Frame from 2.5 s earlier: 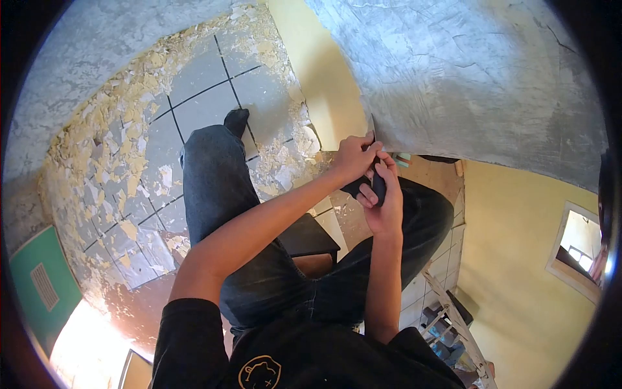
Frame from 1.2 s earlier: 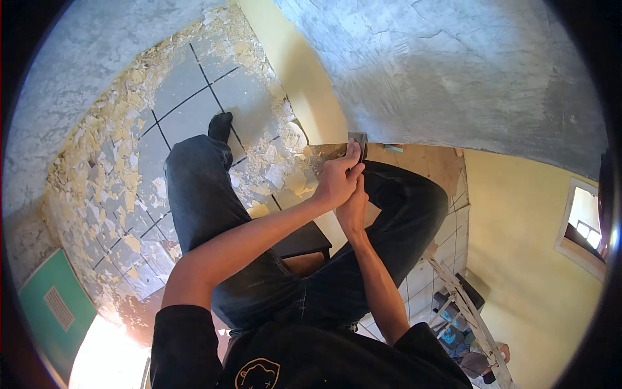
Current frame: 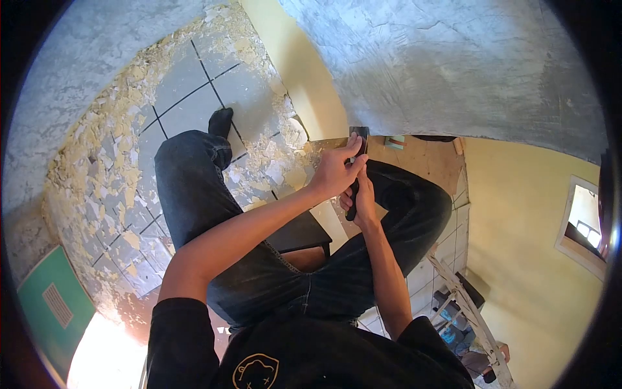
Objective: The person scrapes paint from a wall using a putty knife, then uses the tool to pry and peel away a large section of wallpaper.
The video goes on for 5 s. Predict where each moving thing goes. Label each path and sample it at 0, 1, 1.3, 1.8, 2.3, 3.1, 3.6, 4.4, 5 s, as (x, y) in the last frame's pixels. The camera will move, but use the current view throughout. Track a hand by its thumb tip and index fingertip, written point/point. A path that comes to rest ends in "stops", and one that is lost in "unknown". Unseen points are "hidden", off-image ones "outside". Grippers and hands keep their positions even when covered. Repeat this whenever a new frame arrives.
putty knife with black handle: (357, 163) (350, 154) (351, 154) (349, 153) (347, 146) (347, 145) (347, 148) (341, 137) (340, 137)
left hand: (364, 156)/(361, 133) (357, 142)/(358, 127) (360, 143)/(360, 127) (358, 142)/(357, 128) (358, 140)/(356, 128) (353, 125)/(353, 113) (355, 129)/(353, 115) (352, 123)/(350, 116) (352, 123)/(349, 111)
right hand: (365, 164)/(345, 176) (358, 156)/(340, 175) (359, 158)/(341, 177) (356, 154)/(338, 174) unknown

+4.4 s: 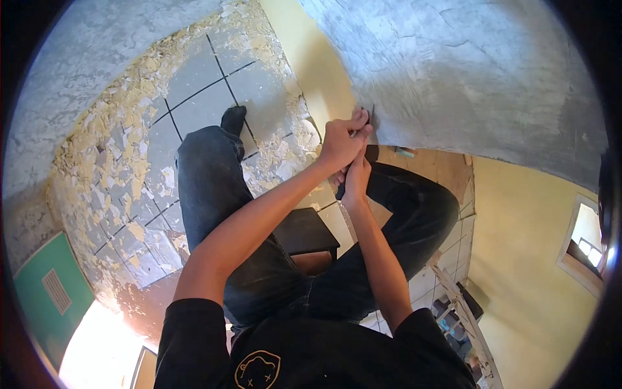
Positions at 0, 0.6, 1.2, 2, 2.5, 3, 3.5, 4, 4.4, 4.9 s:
putty knife with black handle: (357, 144) (356, 145) (360, 148) (364, 156) (359, 143) (359, 143) (359, 144) (357, 138) (359, 138) (360, 128)
left hand: (369, 131)/(367, 123) (369, 131)/(366, 118) (375, 127)/(371, 117) (377, 136)/(375, 115) (371, 126)/(368, 110) (369, 121)/(368, 104) (371, 125)/(369, 111) (368, 122)/(365, 110) (370, 114)/(364, 99) (371, 114)/(363, 95)
right hand: (367, 142)/(347, 161) (364, 146)/(345, 162) (370, 148)/(350, 162) (367, 156)/(349, 168) (365, 146)/(345, 154) (365, 141)/(345, 152) (365, 145)/(345, 157) (363, 140)/(345, 151) (364, 134)/(351, 148) (368, 127)/(351, 140)

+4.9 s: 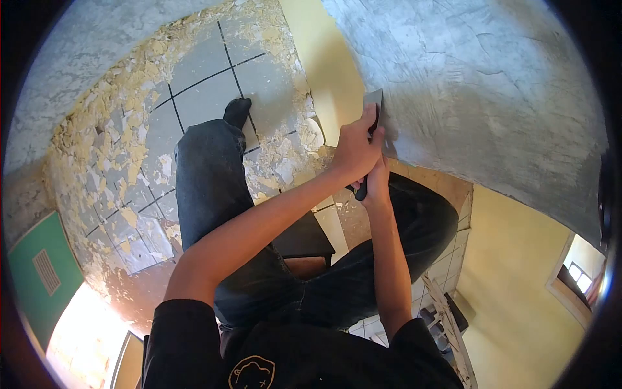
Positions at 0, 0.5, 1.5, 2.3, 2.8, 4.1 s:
putty knife with black handle: (370, 139) (364, 133) (362, 132) stops
left hand: (384, 126)/(377, 105) (378, 123)/(374, 117) (376, 109)/(367, 120) (376, 106)/(364, 122) (376, 106)/(366, 120) (374, 110)/(369, 111)
right hand: (378, 138)/(359, 150) (374, 132)/(352, 138) (369, 123)/(344, 135) (372, 124)/(344, 137) (366, 122)/(342, 134) (367, 127)/(350, 143)

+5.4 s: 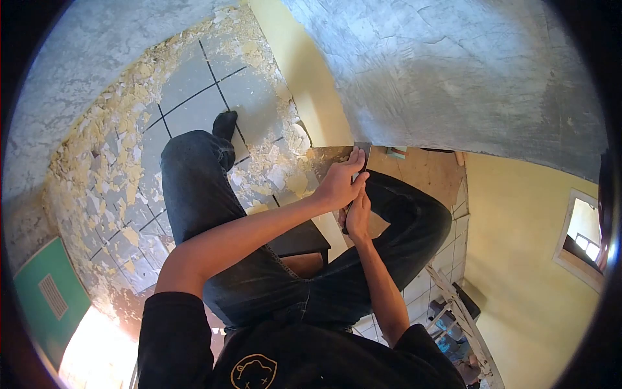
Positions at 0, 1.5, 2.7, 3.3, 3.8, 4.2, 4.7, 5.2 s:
putty knife with black handle: (357, 177) (347, 161) (336, 139) (344, 152) (340, 147) (343, 152) (339, 149) (338, 150)
left hand: (366, 176)/(363, 153) (354, 163)/(356, 142) (342, 129)/(339, 109) (354, 146)/(356, 129) (348, 138)/(347, 117) (354, 144)/(354, 125) (348, 137)/(348, 120) (349, 144)/(349, 128)
right hand: (364, 183)/(345, 193) (347, 166)/(334, 167) (338, 139)/(321, 154) (341, 156)/(337, 152) (332, 149)/(326, 150) (342, 153)/(331, 152) (336, 151)/(325, 156) (329, 156)/(336, 147)

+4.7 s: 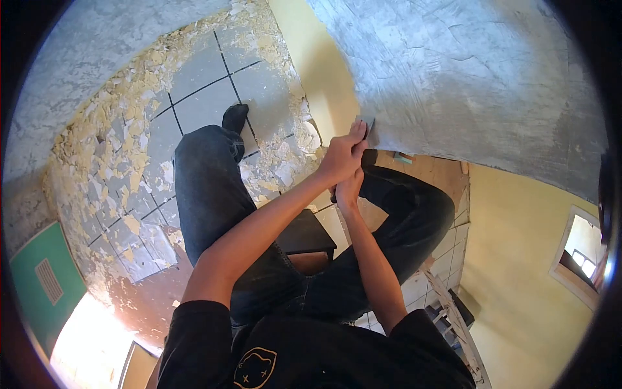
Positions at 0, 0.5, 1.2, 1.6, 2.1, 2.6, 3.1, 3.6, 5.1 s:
putty knife with black handle: (354, 151) (352, 152) (353, 145) (356, 157) (352, 141) (351, 139) (356, 146) (355, 143) (344, 162)
left hand: (364, 140)/(365, 123) (363, 147)/(365, 131) (364, 136)/(365, 121) (364, 147)/(369, 132) (363, 138)/(365, 115) (363, 126)/(366, 108) (366, 131)/(369, 113) (367, 128)/(367, 108) (306, 62)/(312, 59)
right hand: (351, 153)/(338, 157) (344, 157)/(350, 149) (353, 146)/(343, 153) (338, 155)/(347, 145) (337, 158)/(345, 150) (337, 149)/(347, 140) (343, 150)/(346, 146) (342, 150)/(346, 149) (347, 168)/(352, 171)

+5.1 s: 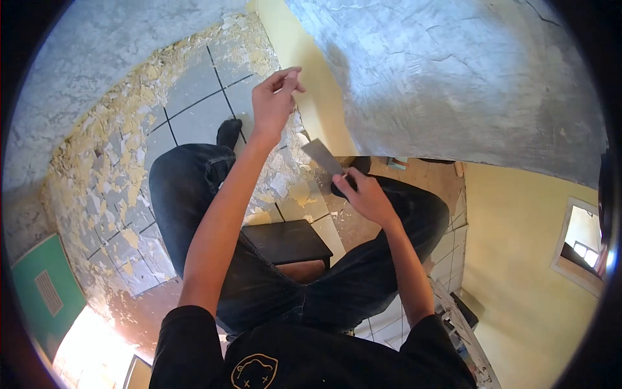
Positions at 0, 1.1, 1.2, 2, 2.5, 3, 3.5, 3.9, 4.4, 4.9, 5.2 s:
putty knife with black handle: (335, 170) (331, 159) (331, 159) (332, 158) (337, 149) (342, 151) (338, 153) (348, 149) (346, 145) (344, 141) (349, 146)
left hand: (293, 74)/(299, 71) (300, 97)/(292, 113) (297, 99)/(288, 114) (298, 97)/(285, 103) (332, 101)/(314, 77) (359, 143)/(343, 121) (352, 156)/(348, 137) (358, 151)/(348, 120) (357, 130)/(349, 113) (355, 125)/(347, 109) (360, 129)/(353, 111)
right hand: (338, 175)/(344, 178) (326, 166)/(338, 164) (325, 165)/(338, 164) (326, 162)/(339, 160) (328, 151)/(333, 158) (329, 158)/(330, 160) (323, 171)/(324, 160) (336, 157)/(336, 159) (335, 151)/(336, 150) (332, 145)/(331, 147) (339, 147)/(337, 154)

